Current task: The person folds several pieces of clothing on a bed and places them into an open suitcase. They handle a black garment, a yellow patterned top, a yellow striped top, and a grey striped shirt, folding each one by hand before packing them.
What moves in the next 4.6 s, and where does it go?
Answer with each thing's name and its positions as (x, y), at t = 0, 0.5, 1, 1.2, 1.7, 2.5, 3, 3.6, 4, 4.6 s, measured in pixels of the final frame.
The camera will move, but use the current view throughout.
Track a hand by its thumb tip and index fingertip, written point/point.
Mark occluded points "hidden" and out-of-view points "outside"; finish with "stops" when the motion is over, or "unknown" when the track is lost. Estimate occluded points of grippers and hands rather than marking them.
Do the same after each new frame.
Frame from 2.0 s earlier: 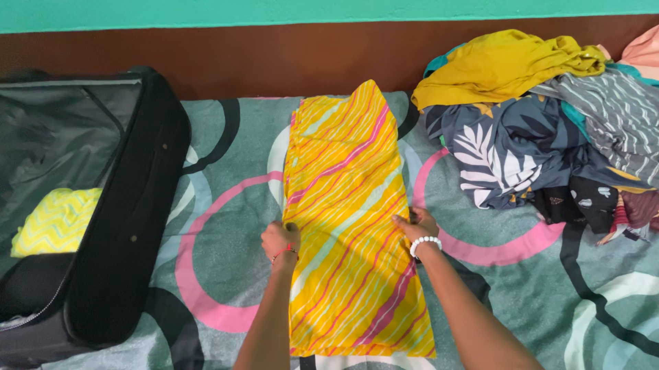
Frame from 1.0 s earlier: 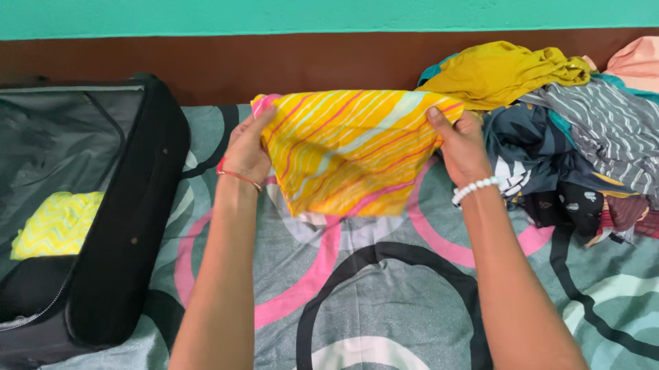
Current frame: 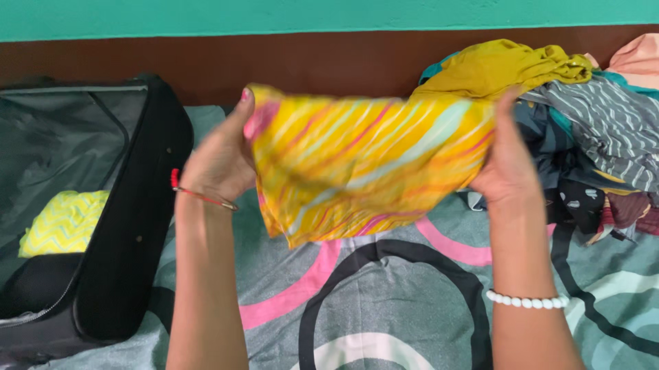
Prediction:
yellow striped top: (366, 162) (360, 165) (349, 127) (349, 219) (354, 236) (354, 236) (354, 236) (354, 236) (355, 218) (356, 216)
left hand: (254, 104)/(283, 107) (258, 86)/(231, 103) (256, 142)/(256, 124) (276, 271)/(281, 262) (293, 222)/(289, 217) (343, 230)/(341, 208) (302, 223)/(296, 201) (294, 250)/(314, 234) (298, 216)/(287, 223) (304, 226)/(295, 227)
right hand: (502, 97)/(458, 92) (468, 93)/(469, 89) (450, 137)/(449, 127) (427, 270)/(425, 270) (400, 235)/(405, 222) (354, 237)/(357, 212) (416, 213)/(417, 196) (415, 253)/(398, 236) (416, 224)/(416, 228) (417, 227)/(419, 229)

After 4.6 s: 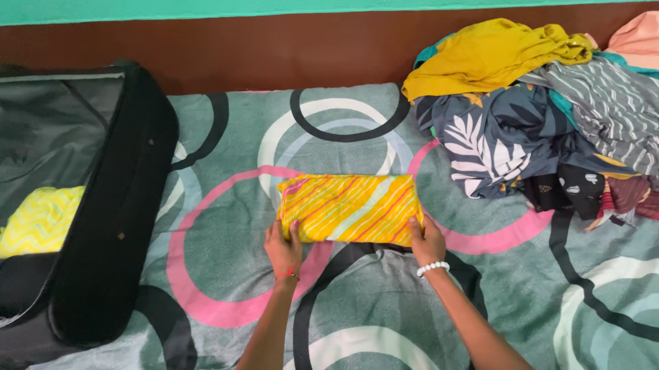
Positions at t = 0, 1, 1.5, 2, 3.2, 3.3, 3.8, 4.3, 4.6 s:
yellow striped top: (350, 210) (352, 220) (352, 220) (352, 220) (356, 223) (355, 224) (358, 236) (353, 228) (314, 215)
left hand: (295, 221)/(286, 222) (324, 202)/(313, 185) (341, 208)/(329, 188) (352, 221)/(353, 197) (310, 219)/(282, 216) (308, 218)/(289, 217) (345, 210)/(321, 185) (360, 203)/(345, 192) (303, 194)/(333, 191)
right hand: (412, 219)/(415, 221) (391, 210)/(400, 188) (366, 207)/(372, 187) (348, 216)/(358, 193) (403, 227)/(404, 221) (403, 232)/(402, 222) (415, 229)/(406, 229) (412, 238)/(408, 222) (307, 243)/(317, 206)

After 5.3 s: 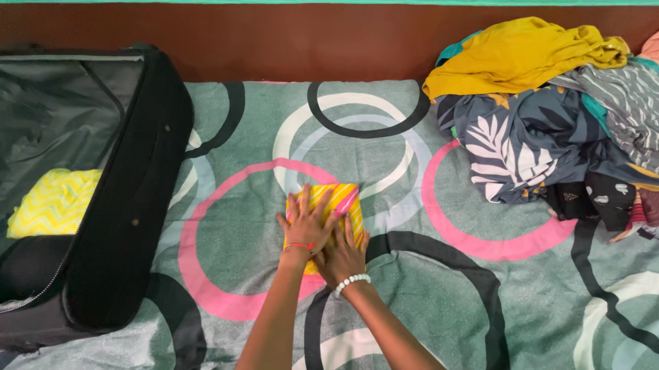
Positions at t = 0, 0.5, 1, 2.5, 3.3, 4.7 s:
yellow striped top: (324, 224) (330, 225) (307, 215) (100, 223) (90, 229) (43, 250)
left hand: (337, 217)/(328, 191) (321, 210)/(305, 189) (286, 201)/(257, 205) (64, 250)/(32, 226) (116, 227)/(89, 203) (279, 179)/(274, 169)
right hand: (312, 248)/(322, 220) (359, 246)/(355, 238) (312, 238)/(317, 220) (117, 251)/(118, 233) (103, 249)/(114, 232) (273, 202)/(276, 182)

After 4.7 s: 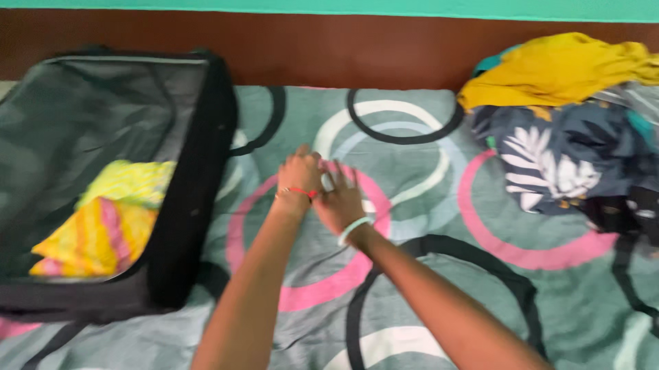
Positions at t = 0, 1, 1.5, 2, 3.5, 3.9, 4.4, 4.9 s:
grey striped garment: (638, 103) outside outside (530, 141) (404, 197) (411, 197) (432, 186) (402, 164)
mustard yellow garment: (551, 72) (551, 72) (551, 72) (551, 72) (590, 113) (574, 142) stops
left hand: (321, 175)/(315, 166) (396, 219)/(385, 201) (392, 187)/(376, 172) (397, 170)/(399, 148) (331, 187)/(324, 170) (395, 207)/(369, 175) (332, 136)/(333, 140) (306, 162)/(270, 149)
right hand: (316, 196)/(319, 178) (647, 130)/outside (643, 36)/(652, 29) (382, 168)/(370, 157) (597, 129)/(654, 143) (429, 168)/(434, 168) (487, 171)/(485, 166) (446, 169)/(452, 158)

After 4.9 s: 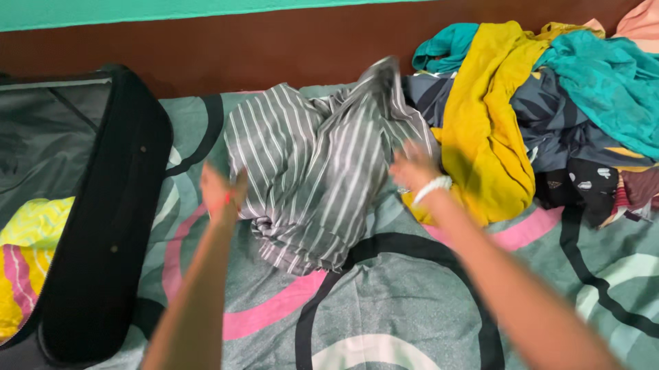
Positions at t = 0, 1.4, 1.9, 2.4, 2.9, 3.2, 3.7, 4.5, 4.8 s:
grey striped garment: (319, 175) (342, 215) (327, 197) (326, 191) (330, 197) (330, 232) (432, 191) (352, 175) (353, 171)
left hand: (247, 173)/(207, 162) (249, 260)/(234, 264) (302, 203)/(300, 218) (339, 259)/(337, 241) (291, 245)/(281, 206) (288, 221)/(299, 210) (330, 217)/(320, 203) (321, 198)/(306, 200) (285, 138)/(287, 149)
right hand: (394, 166)/(402, 153) (436, 262)/(443, 238) (320, 273)/(320, 217) (336, 245)/(342, 231) (363, 280)/(357, 257) (375, 346)/(353, 324) (474, 120)/(450, 109) (384, 208)/(382, 206) (445, 139)/(440, 134)

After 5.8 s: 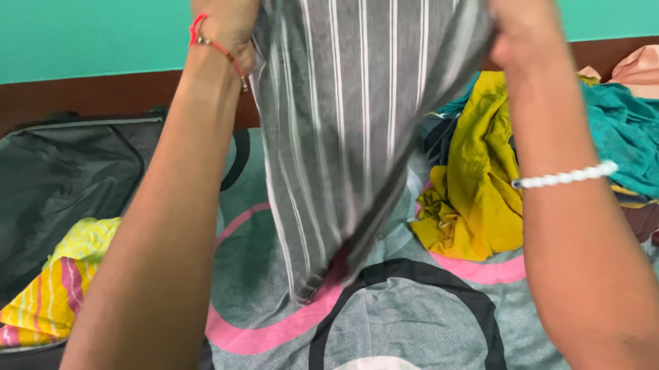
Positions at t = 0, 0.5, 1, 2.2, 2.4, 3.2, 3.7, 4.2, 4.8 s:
grey striped garment: (350, 118) (369, 136) (353, 75) (360, 255) (374, 257) (390, 257) (392, 256) (396, 262) (393, 267)
right hand: (440, 22)/(448, 16) (435, 30)/(439, 27) (444, 26)/(436, 28) (404, 270)/(422, 253) (381, 223)/(411, 196) (440, 246)/(498, 236) (397, 188)/(407, 192) (437, 162)/(423, 171) (350, 214)/(360, 211)

